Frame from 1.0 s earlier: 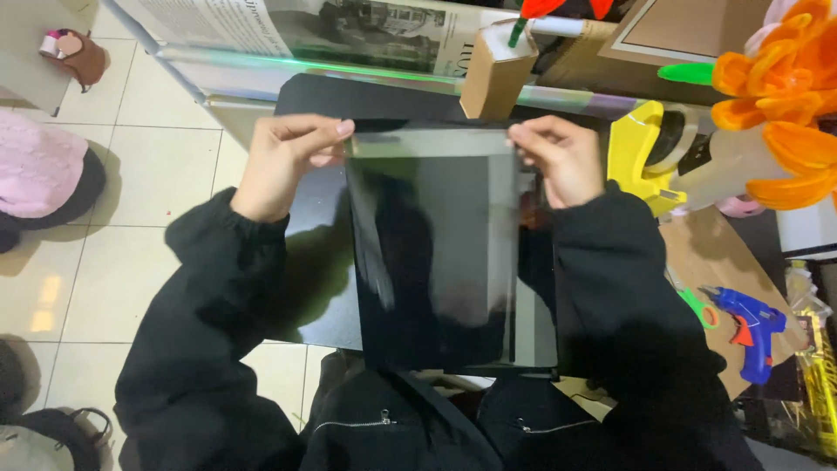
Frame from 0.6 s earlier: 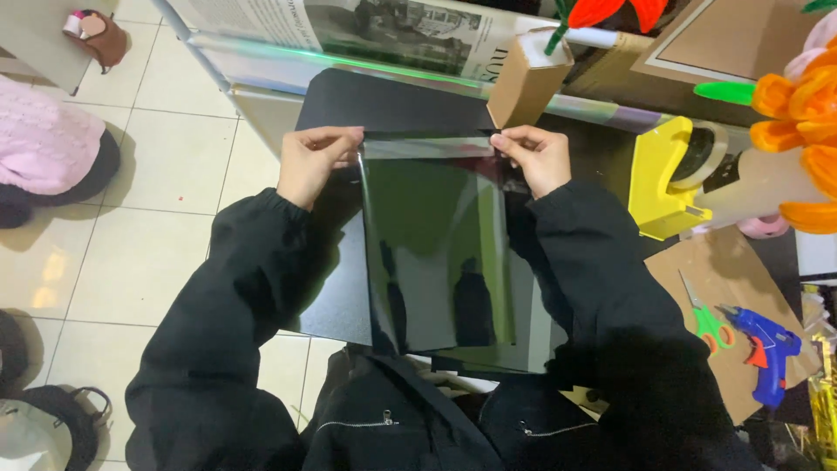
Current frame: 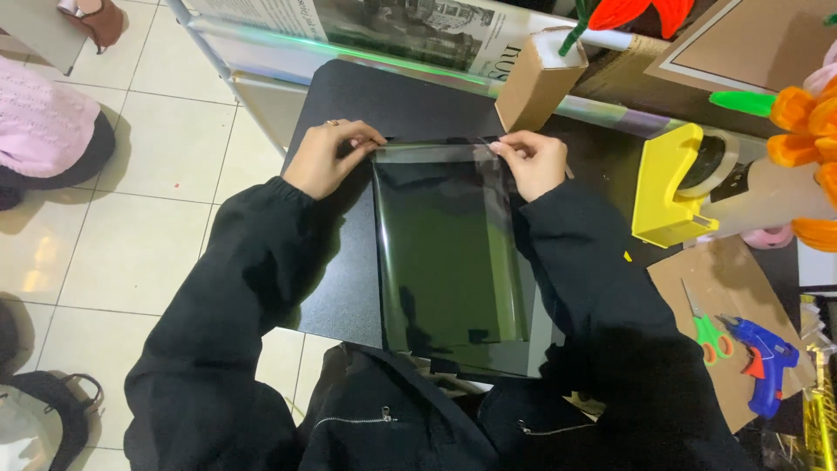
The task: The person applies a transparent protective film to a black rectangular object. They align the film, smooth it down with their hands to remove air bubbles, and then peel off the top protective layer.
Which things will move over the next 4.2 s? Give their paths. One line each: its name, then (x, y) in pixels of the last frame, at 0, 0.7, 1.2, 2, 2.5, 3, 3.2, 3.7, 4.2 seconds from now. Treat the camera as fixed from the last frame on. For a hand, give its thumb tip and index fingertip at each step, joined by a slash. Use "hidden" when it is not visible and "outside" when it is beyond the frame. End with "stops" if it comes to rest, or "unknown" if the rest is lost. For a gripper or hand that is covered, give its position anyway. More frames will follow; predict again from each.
left hand: (372, 146)/(381, 140) (373, 153)/(375, 149) (379, 191)/(372, 154) (380, 218)/(376, 186) (380, 262)/(378, 183) (377, 262)/(370, 233) (379, 285)/(374, 232) (377, 325)/(374, 230) (379, 335)/(377, 254)
right hand: (496, 148)/(502, 142) (489, 151)/(485, 148) (490, 178)/(489, 155) (493, 197)/(493, 184) (496, 249)/(493, 183) (503, 245)/(499, 232) (500, 267)/(497, 233) (503, 314)/(495, 241) (510, 350)/(499, 280)

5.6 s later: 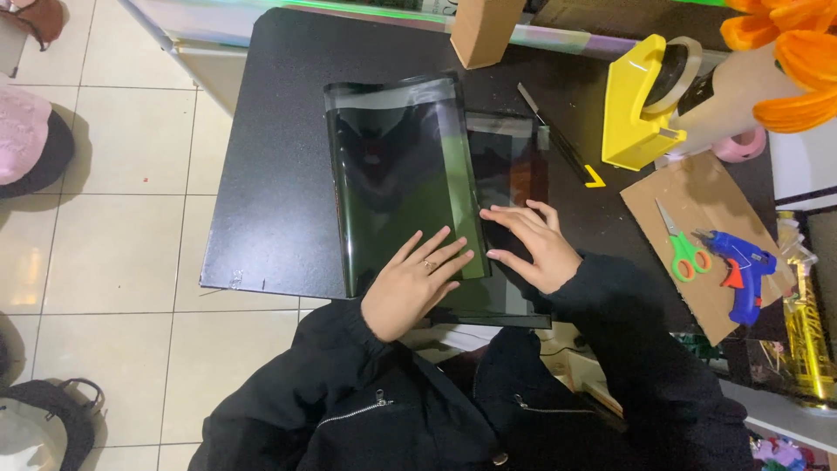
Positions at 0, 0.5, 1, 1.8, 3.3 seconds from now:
left hand: (458, 282)/(470, 257) (470, 294)/(481, 266) (473, 296)/(482, 267) (470, 296)/(482, 267) (362, 254)/(367, 229)
right hand: (489, 252)/(484, 216) (508, 237)/(491, 209) (509, 238)/(493, 208) (486, 264)/(483, 244) (483, 272)/(473, 231)

